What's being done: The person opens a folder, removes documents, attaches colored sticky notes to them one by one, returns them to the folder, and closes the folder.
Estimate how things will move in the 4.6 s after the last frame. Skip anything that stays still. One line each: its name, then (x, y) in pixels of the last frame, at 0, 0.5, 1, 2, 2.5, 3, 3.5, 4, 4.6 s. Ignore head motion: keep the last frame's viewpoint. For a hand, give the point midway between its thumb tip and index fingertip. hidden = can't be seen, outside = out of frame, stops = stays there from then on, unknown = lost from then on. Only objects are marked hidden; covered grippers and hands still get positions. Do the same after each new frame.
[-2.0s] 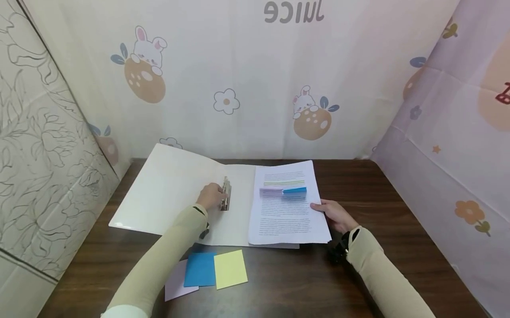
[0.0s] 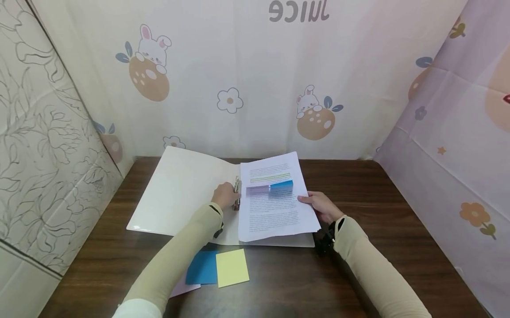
left hand: (245, 199) (243, 197) (242, 178) (242, 190) (240, 198) (238, 209) stops
right hand: (306, 197) (303, 201) (302, 203) (302, 203) (301, 203) (302, 204) (302, 203) (302, 204) (307, 208)

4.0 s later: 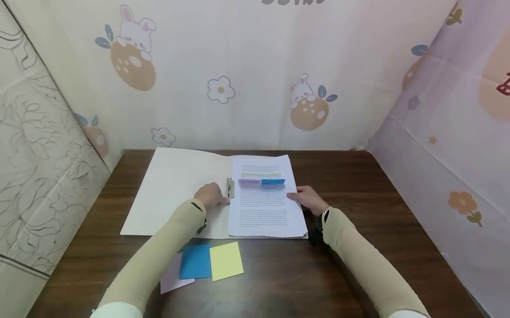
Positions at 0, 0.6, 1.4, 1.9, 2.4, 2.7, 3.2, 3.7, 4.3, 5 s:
left hand: (231, 204) (232, 204) (217, 196) (188, 178) (157, 179) (150, 183) (145, 173) (150, 161) (157, 151) (195, 163)

